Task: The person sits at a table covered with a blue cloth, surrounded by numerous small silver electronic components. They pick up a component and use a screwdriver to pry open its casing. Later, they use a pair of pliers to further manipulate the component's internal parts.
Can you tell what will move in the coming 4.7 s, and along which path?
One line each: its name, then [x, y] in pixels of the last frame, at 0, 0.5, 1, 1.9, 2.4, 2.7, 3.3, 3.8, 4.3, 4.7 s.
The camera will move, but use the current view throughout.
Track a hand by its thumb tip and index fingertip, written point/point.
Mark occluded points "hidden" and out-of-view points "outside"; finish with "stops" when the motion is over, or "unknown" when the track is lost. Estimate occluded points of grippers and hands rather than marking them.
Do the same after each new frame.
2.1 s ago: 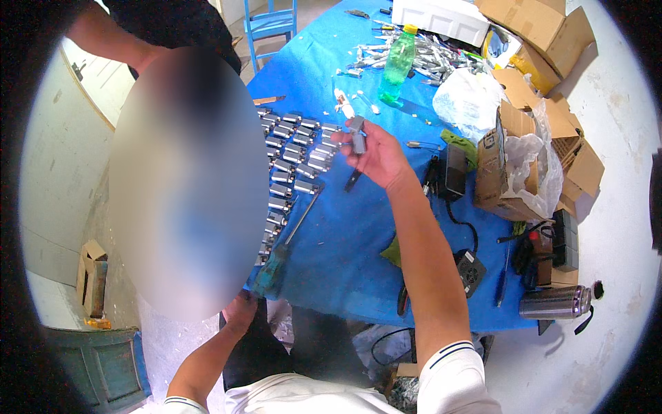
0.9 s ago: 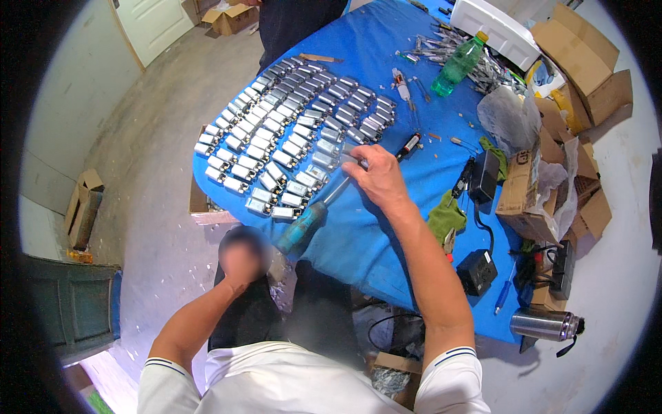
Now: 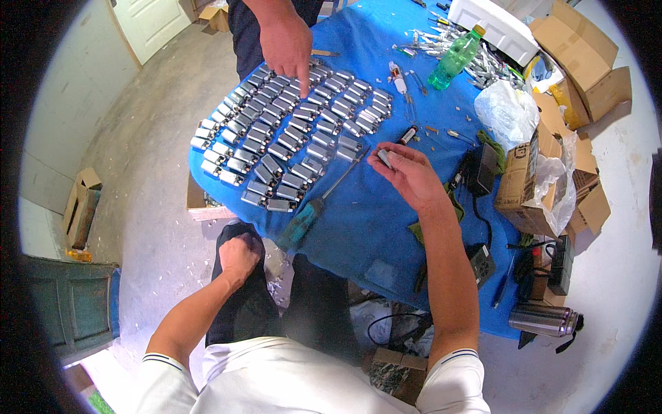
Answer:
small silver rectangular component: [385, 158] [384, 161] [377, 159] [366, 161] [355, 159] [365, 157] [344, 165] [349, 175] [341, 167] [344, 169]
teal-handled screwdriver: [321, 200] [321, 200] [321, 200] [321, 200] [321, 200] [321, 200] [321, 200] [350, 217] stops
right hand: [390, 152]/[380, 146] [392, 154]/[378, 154] [376, 164]/[379, 144] [365, 169]/[370, 155] [356, 163]/[364, 156] [367, 158]/[376, 151] [350, 165]/[357, 159] [355, 177]/[360, 172] [350, 173]/[359, 164] [352, 179]/[358, 171]

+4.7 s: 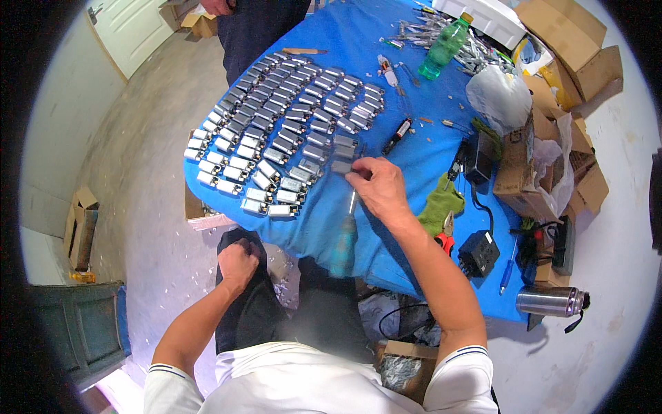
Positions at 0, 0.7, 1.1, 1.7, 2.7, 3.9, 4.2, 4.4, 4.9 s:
left hand: [253, 245]/[247, 252] [256, 247]/[250, 251] [255, 249]/[250, 251] [256, 249]/[251, 251] [255, 247]/[250, 251] [257, 247]/[251, 251] [259, 248]/[252, 249] [260, 253]/[252, 250] [262, 270]/[255, 262]
right hand: [351, 177]/[356, 168] [349, 173]/[352, 168] [352, 171]/[353, 163] [359, 173]/[365, 167] [369, 161]/[362, 141] [341, 167]/[347, 158] [396, 131]/[395, 127] [447, 113]/[444, 111] [469, 85]/[468, 73]

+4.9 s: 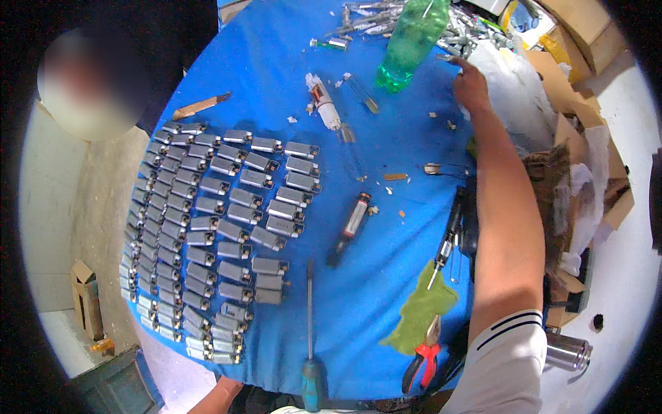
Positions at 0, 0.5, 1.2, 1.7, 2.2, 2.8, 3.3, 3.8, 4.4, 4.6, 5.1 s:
long metal bracket with silver casing: hidden hidden [454, 264] outside outside outside outside outside stops
left hand: [248, 346]/[241, 334] [253, 347]/[243, 334] [238, 330]/[233, 327] [270, 401]/outside outside outside outside outside outside outside outside
right hand: [459, 77]/[455, 59] [459, 70]/[455, 57] [494, 273]/[470, 224] outside outside outside outside outside outside outside outside

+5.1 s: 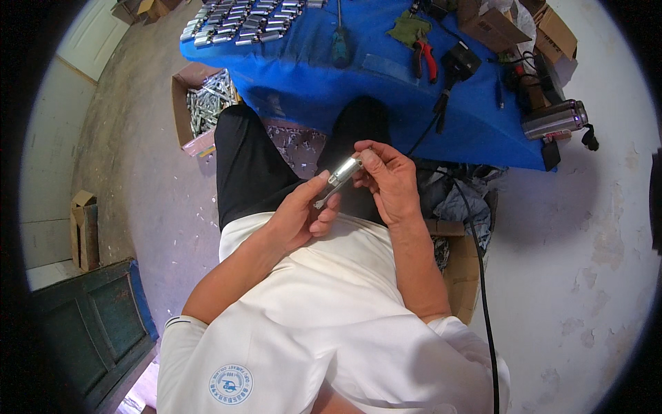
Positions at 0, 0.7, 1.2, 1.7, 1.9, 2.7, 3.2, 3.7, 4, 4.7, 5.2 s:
teal-handled screwdriver: [339, 29] [339, 29] [339, 29] [339, 29] [339, 29] [340, 29] [399, 75] [388, 100] [392, 103] [397, 117] [396, 112]
long metal bracket with silver casing: [340, 177] [336, 180] [344, 178] [346, 181] [348, 179] [320, 92] [336, 63] [336, 66] [339, 70] stops
left hand: [322, 169]/[330, 203] [322, 170]/[332, 208] [330, 174]/[334, 207] [328, 178]/[336, 208] [334, 180]/[336, 205] [316, 103]/[314, 124] [334, 68]/[328, 86] [325, 64]/[333, 84] [324, 69]/[332, 87] [329, 66]/[323, 90] [327, 67]/[325, 89]
right hand: [366, 153]/[359, 147] [361, 153]/[354, 149] [367, 153]/[352, 152] [366, 153]/[355, 151] [367, 153]/[356, 151] [334, 44]/[353, 43] [404, 102]/[406, 95] [409, 134]/[408, 113] [417, 139]/[414, 118] [425, 155]/[421, 133] [428, 151]/[421, 130]

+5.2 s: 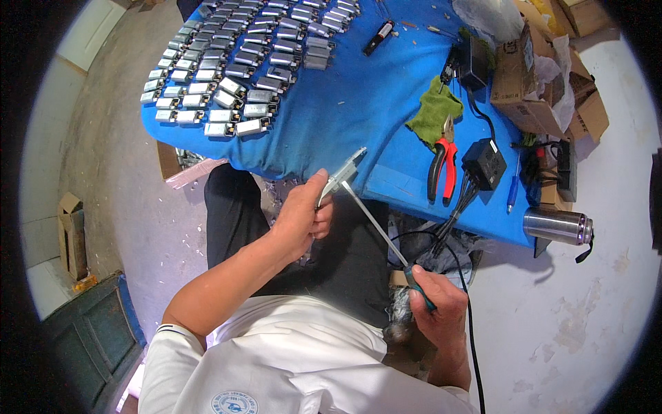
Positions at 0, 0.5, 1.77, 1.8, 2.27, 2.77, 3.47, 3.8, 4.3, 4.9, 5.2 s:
teal-handled screwdriver: [395, 252] [395, 253] [392, 251] [392, 251] [383, 252] [379, 246] [396, 241] [386, 244] stops
long metal bracket with silver casing: [340, 177] [340, 177] [337, 169] [337, 169] [336, 167] [336, 167] [335, 169] [332, 166] stops
right hand: [417, 294]/[416, 270] [419, 294]/[419, 270] [410, 290]/[412, 266] [409, 290]/[412, 266] [399, 290]/[399, 265] [394, 284]/[394, 259] [420, 274]/[412, 250] [410, 270]/[398, 251] [406, 270]/[395, 246] [388, 278]/[391, 251] [398, 269]/[391, 246]

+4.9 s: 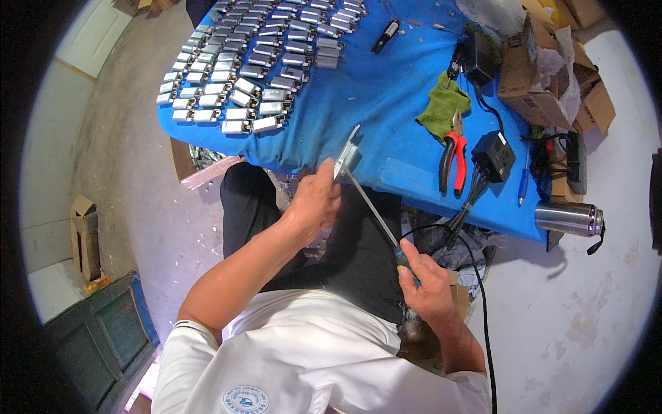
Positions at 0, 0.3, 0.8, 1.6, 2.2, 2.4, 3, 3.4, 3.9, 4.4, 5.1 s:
right hand: [402, 269]/[404, 242] [412, 261]/[405, 238] [410, 269]/[406, 242] [395, 275]/[400, 246] [415, 263]/[405, 242] [412, 267]/[405, 243] [399, 273]/[402, 245] [394, 272]/[400, 244] [407, 262]/[399, 242] [399, 276]/[397, 248] [406, 272]/[403, 246]

